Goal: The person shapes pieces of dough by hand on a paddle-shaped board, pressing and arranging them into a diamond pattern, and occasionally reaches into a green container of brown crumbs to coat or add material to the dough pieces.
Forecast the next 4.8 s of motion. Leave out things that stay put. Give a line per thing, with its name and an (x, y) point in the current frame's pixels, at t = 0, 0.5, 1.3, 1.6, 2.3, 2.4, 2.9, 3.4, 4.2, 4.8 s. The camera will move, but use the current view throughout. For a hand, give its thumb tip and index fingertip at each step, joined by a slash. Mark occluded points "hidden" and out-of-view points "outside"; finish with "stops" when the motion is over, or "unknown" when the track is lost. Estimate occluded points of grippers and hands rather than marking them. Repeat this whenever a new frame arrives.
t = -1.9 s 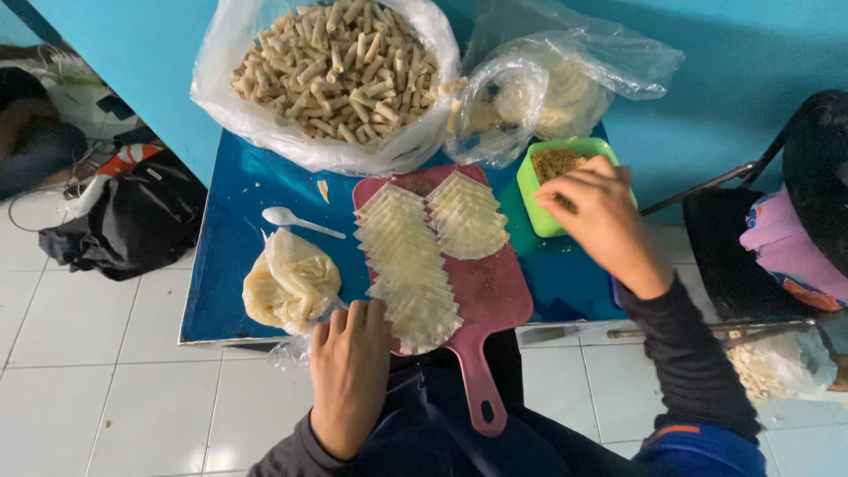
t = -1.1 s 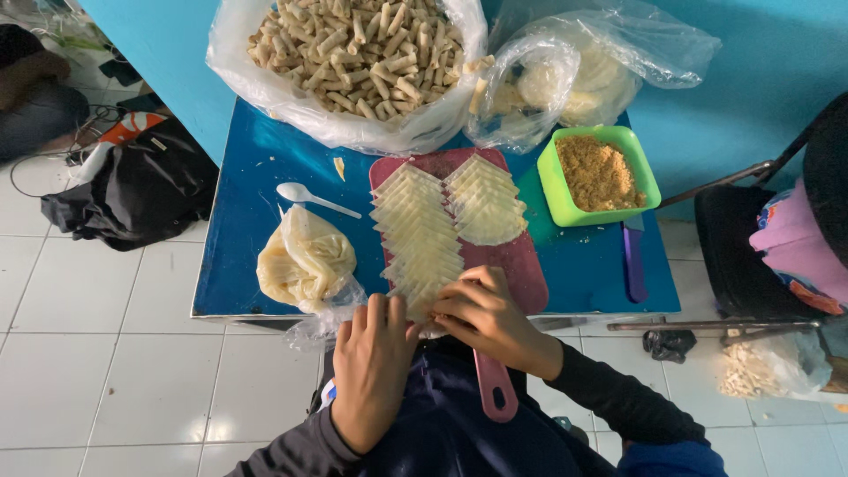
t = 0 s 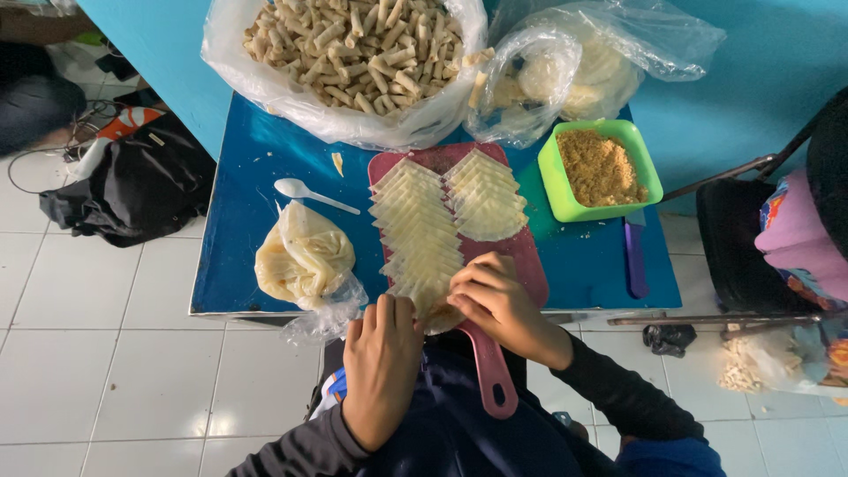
left hand: (418, 326)/(407, 314) (417, 317)/(403, 300) (414, 318)/(402, 302) (413, 311)/(400, 312) (413, 312)/(404, 299) (414, 311)/(406, 299) (413, 319)/(412, 305) (418, 316)/(412, 301) (435, 325)/(429, 308) (427, 326)/(426, 309)
right hand: (451, 302)/(455, 296) (446, 315)/(440, 304) (465, 305)/(457, 296) (473, 302)/(478, 296) (462, 312)/(467, 304) (463, 310)/(466, 302) (461, 314)/(463, 301) (461, 312)/(464, 299) (459, 314)/(460, 296) (454, 323)/(448, 299)

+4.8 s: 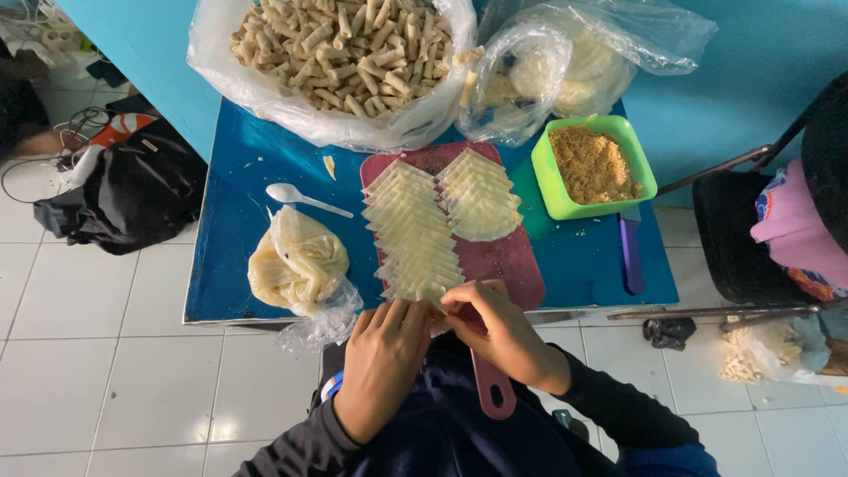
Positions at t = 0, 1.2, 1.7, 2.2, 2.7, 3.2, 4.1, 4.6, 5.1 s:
thin pale dough wrapper: (436, 311) (431, 307) (430, 307) (430, 304) (433, 305) (431, 304) (434, 299) (431, 290) (428, 283)
left hand: (425, 327)/(424, 310) (426, 332)/(423, 310) (421, 340)/(421, 321) (425, 317)/(419, 306) (419, 336)/(426, 311) (425, 316)/(425, 297) (419, 321)/(424, 296) (416, 306)/(420, 279) (410, 314)/(419, 277)
right hand: (452, 324)/(445, 300) (457, 333)/(438, 315) (448, 349)/(436, 322) (446, 314)/(445, 301) (449, 318)/(442, 305) (445, 305)/(441, 292) (450, 309)/(446, 291) (451, 299)/(443, 284) (449, 293)/(450, 283)

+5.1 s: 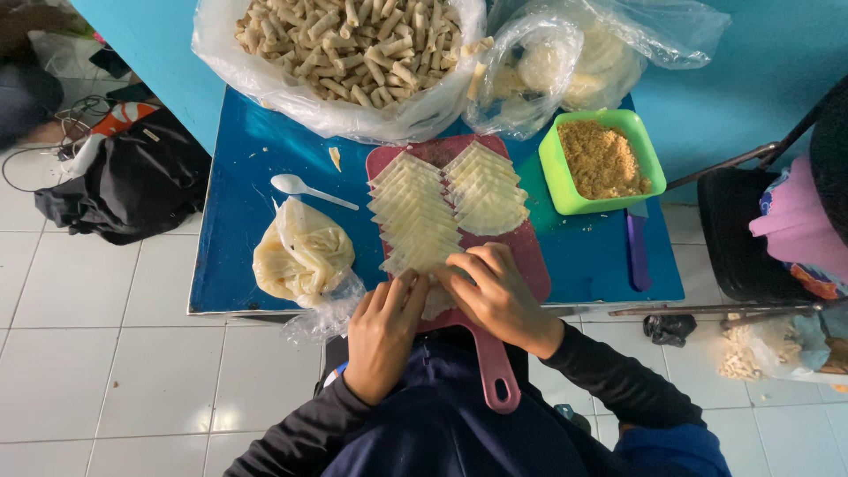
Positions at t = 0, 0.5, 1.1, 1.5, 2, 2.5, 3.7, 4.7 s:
thin pale dough wrapper: (432, 277) (427, 268) (436, 124) hidden hidden hidden hidden hidden
thin pale dough wrapper: hidden (438, 291) (438, 291) (438, 291) (438, 291) (438, 291) (419, 292) (426, 294)
left hand: (414, 308)/(423, 271) (403, 304)/(413, 261) (414, 294)/(411, 271) (409, 307)/(416, 275) (410, 303)/(400, 289) (410, 303)/(401, 285) (428, 310)/(392, 303) (416, 314)/(407, 304)
right hand: (452, 288)/(454, 277) (442, 279)/(435, 258) (473, 171)/(472, 130) (601, 151)/(591, 143) (582, 179)/(583, 173) (592, 169)/(593, 168) (434, 306)/(433, 292) (439, 291)/(438, 281)

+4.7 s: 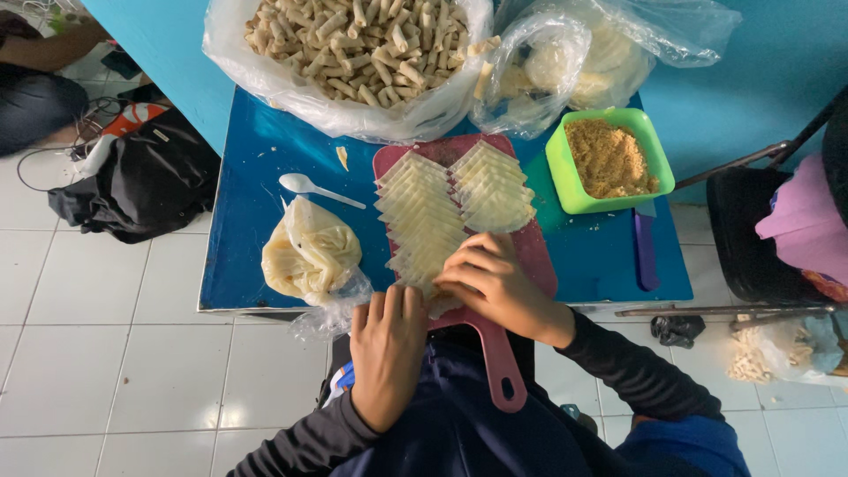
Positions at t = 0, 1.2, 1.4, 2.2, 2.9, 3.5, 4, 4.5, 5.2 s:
thin pale dough wrapper: (432, 293) (449, 286) (451, 285) (440, 283) (438, 293) (436, 285) stops
left hand: (422, 313)/(413, 303) (433, 304)/(427, 273) (445, 300)/(438, 275) (440, 305)/(435, 271) (426, 320)/(425, 302) (428, 296)/(423, 285) (420, 313)/(433, 287) (420, 310)/(431, 284) (423, 303)/(429, 281)
right hand: (445, 290)/(444, 281) (479, 285)/(484, 276) (475, 287)/(479, 279) (455, 300)/(452, 288) (463, 311)/(443, 299) (450, 304)/(446, 292) (456, 299)/(453, 286) (453, 304)/(448, 288) (455, 293)/(446, 276)

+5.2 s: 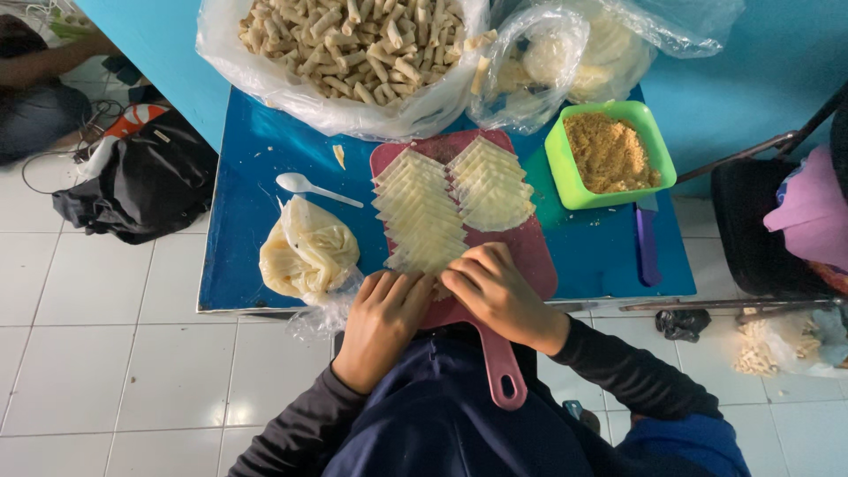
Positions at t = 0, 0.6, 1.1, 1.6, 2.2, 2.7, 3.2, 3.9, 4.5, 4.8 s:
thin pale dough wrapper: (437, 280) (439, 270) (437, 270) (435, 261) (450, 237) hidden hidden hidden hidden hidden
left hand: (424, 300)/(429, 279) (424, 287)/(429, 272) (425, 280)/(422, 259) (421, 280)/(424, 255) (424, 285)/(405, 257) (421, 283)/(403, 260) (417, 279)/(406, 254) (418, 275)/(404, 257) (410, 284)/(393, 269) (408, 284)/(391, 273)
right hand: (456, 290)/(447, 274) (452, 279)/(449, 266) (448, 282)/(444, 270) (452, 276)/(447, 264) (458, 247)/(456, 232) (542, 131)/(542, 127) (614, 168)/(610, 164) (589, 170)/(594, 168) stops

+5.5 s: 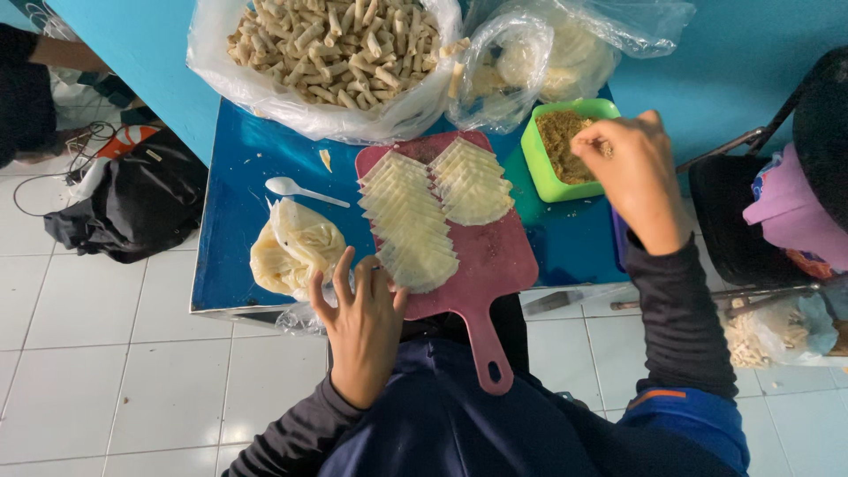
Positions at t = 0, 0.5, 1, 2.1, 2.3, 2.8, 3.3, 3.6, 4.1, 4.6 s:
thin pale dough wrapper: (423, 264) (423, 264) (405, 266) (433, 263) (434, 266) (434, 266) (424, 269) (417, 269) (423, 267) (416, 268)
left hand: (401, 288)/(380, 279) (404, 291)/(383, 278) (418, 288)/(391, 275) (424, 283)/(420, 265) (419, 287)/(421, 260) (428, 280)/(423, 256) (429, 281)/(418, 252) (431, 284)/(420, 258) (416, 299)/(420, 280) (426, 287)/(409, 268)
right hand: (576, 145)/(579, 142) (423, 274)/(423, 262) (425, 286)/(419, 271) (460, 264)/(457, 256) (458, 268)/(463, 259) (451, 265)/(456, 254) (445, 275)/(441, 264) (441, 279)/(433, 269) (442, 289)/(436, 276) (436, 269)/(434, 262)

